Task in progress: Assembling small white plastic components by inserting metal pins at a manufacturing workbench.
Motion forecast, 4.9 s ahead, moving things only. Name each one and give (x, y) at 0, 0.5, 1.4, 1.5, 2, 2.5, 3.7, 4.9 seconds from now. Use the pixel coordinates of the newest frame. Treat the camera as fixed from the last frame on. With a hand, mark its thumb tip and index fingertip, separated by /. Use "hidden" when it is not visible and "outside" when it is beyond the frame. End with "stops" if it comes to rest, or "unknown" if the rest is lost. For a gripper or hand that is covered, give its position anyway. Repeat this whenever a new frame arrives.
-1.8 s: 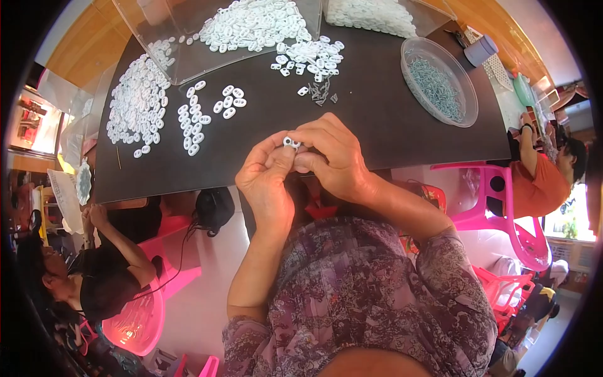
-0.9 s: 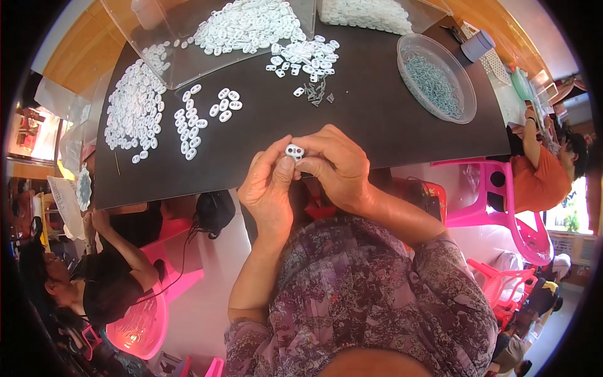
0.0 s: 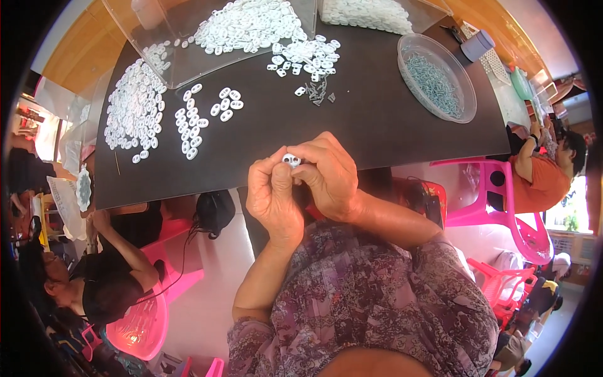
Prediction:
white plastic two-hole assembly: (291, 160) (292, 163) outside hidden hidden hidden hidden hidden
small white plastic insert: (301, 90) (301, 90) hidden hidden hidden (300, 89) hidden (290, 131)
small metal pin: hidden hidden hidden hidden hidden hidden (315, 90) (318, 118)
left hand: (281, 165)/(282, 153) (281, 167)/(285, 160) (304, 96)/(308, 85) (305, 102)/(311, 91) (301, 105)/(303, 101) (296, 106)/(296, 85) (287, 89)/(282, 87) (281, 136)/(283, 124)
right hand: (294, 168)/(295, 150) (294, 166)/(296, 156) outside outside outside (324, 95)/(320, 88) (325, 93)/(327, 92) (325, 119)/(325, 117)

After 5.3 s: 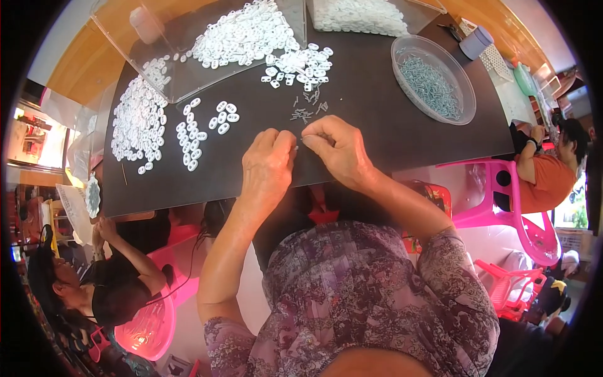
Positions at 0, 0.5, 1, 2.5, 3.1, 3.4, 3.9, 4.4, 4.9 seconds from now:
small white plastic insert: (284, 145) (285, 148) (286, 151) (283, 163) (285, 162) (275, 161) (275, 160) (280, 158) (282, 156)
small metal pin: (301, 139) (296, 140) (293, 150) (288, 161) (283, 163) (281, 163) (283, 162) (286, 161) (289, 156)
left hand: (290, 152)/(289, 143) (295, 143)/(283, 130) (289, 153)/(282, 141) (281, 163)/(279, 155) (282, 164)/(283, 157) (276, 163)/(275, 156) (276, 160)/(276, 158) (281, 159)/(281, 157) (281, 156)/(282, 154)
right hand: (308, 139)/(309, 135) (301, 142)/(304, 138) (299, 151)/(302, 147) (296, 162)/(296, 159) (293, 166)/(294, 163) (289, 163)/(289, 162) (287, 160)/(287, 161) (292, 159)/(295, 157) (310, 142)/(308, 138)

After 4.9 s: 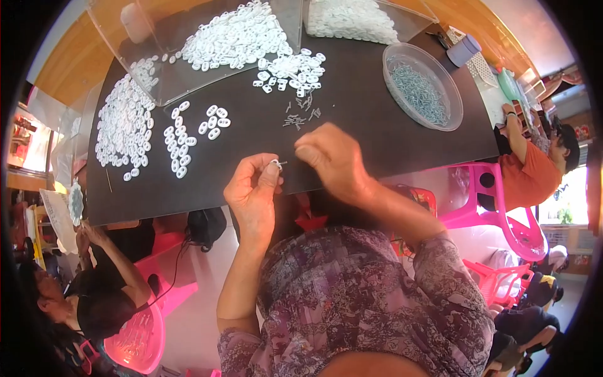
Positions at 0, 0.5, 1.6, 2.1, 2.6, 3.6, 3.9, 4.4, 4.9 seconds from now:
white oval plastic shell: hidden hidden hidden (296, 92) (295, 141) (286, 155) (287, 157) (289, 160) (284, 162)
left hand: (275, 163)/(275, 161) (276, 159)/(276, 154) (279, 159)/(279, 154) (278, 159)/(278, 154) (276, 157)/(274, 147) (279, 166)/(277, 159) stops
right hand: (304, 149)/(302, 144) (329, 96)/(324, 94) (292, 87)/(299, 85) (301, 91)/(298, 91) (301, 140)/(291, 135) (296, 156)/(289, 150) (298, 157)/(290, 150) (295, 160)/(288, 155) (292, 163)/(284, 157)

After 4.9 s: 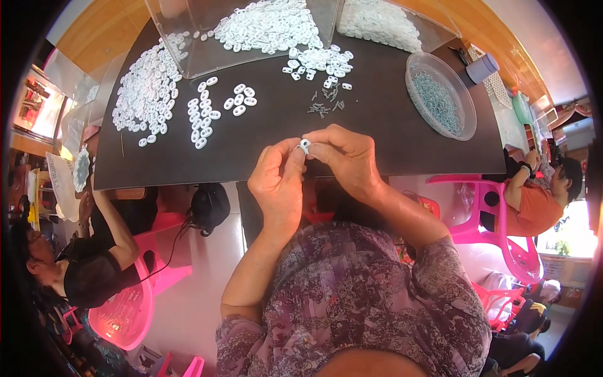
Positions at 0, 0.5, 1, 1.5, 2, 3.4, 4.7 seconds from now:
small white plastic insert: (301, 148) (304, 152) (308, 156) (310, 158) (306, 162) (300, 165) hidden
white oval plastic shell: (305, 145) (303, 149) (307, 151) (309, 153) (306, 157) (299, 161) hidden
left hand: (300, 151)/(298, 142) (303, 154)/(298, 138) (299, 152)/(300, 143) (304, 157)/(305, 144) (299, 163)/(300, 148) (288, 165)/(292, 159) (348, 95)/(349, 94)
right hand: (313, 147)/(306, 140) (311, 152)/(307, 144) (314, 162)/(310, 144) (317, 163)/(316, 145) (311, 168)/(311, 149) (306, 165)/(307, 152) outside/(393, 0)

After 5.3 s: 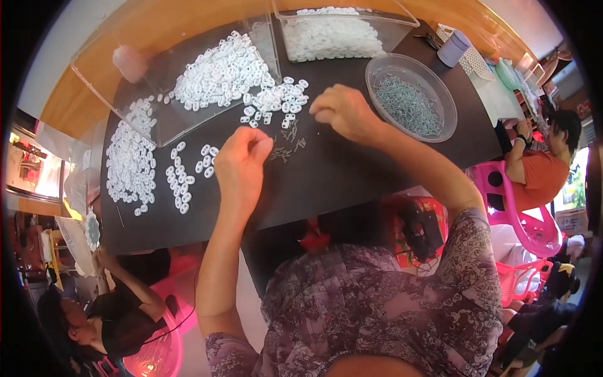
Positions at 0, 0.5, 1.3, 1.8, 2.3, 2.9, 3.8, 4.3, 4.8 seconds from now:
small white plastic insert: hidden hidden (255, 193) (259, 200) (260, 203) (259, 204) (260, 206) (259, 204) (252, 199)
small metal pin: hidden hidden (278, 168) (273, 195) (273, 197) (273, 197) hidden hidden (264, 192)
left hand: (268, 144)/(262, 144) (268, 182)/(267, 184) (261, 186)/(262, 185) (268, 197)/(268, 193) (269, 198)/(271, 196) (267, 197)/(269, 198) (269, 202)/(270, 198) (265, 200)/(267, 199) (257, 195)/(259, 191)
right hand: (318, 114)/(316, 110) (304, 147)/(298, 146) (283, 169)/(283, 161) (277, 196)/(276, 187) (279, 198)/(278, 189) (278, 200)/(276, 192) (275, 198)/(273, 191) (271, 198)/(271, 192) (297, 128)/(294, 121)

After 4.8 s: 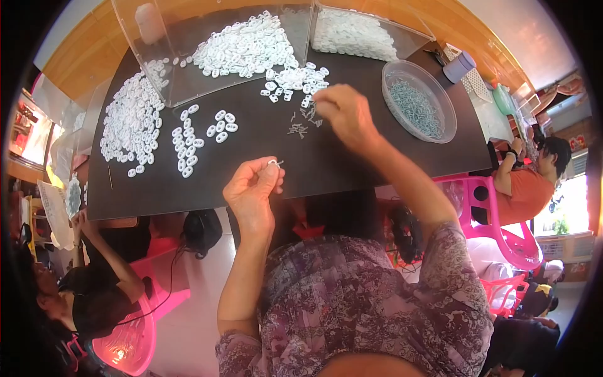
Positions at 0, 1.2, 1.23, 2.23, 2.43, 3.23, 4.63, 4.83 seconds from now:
small white plastic insert: (273, 163) (273, 161) (274, 162) (274, 171) (273, 171) (272, 173) (280, 176) (279, 178)
white oval plastic shell: hidden (311, 129) (307, 134) (280, 158) (280, 159) (275, 167) (279, 170) (278, 172)
left hand: (273, 163)/(274, 161) (273, 164)/(273, 158) (273, 165)/(273, 157) (277, 170)/(275, 166) (275, 171)/(274, 166) (277, 173)/(273, 161) (273, 175)/(271, 163) (273, 177)/(270, 163)
right hand: (319, 107)/(317, 100) (318, 125)/(306, 120) (314, 130)/(303, 125) (288, 155)/(281, 150) (288, 157)/(282, 151) (286, 164)/(283, 163) (286, 181)/(284, 168) (286, 181)/(285, 169)

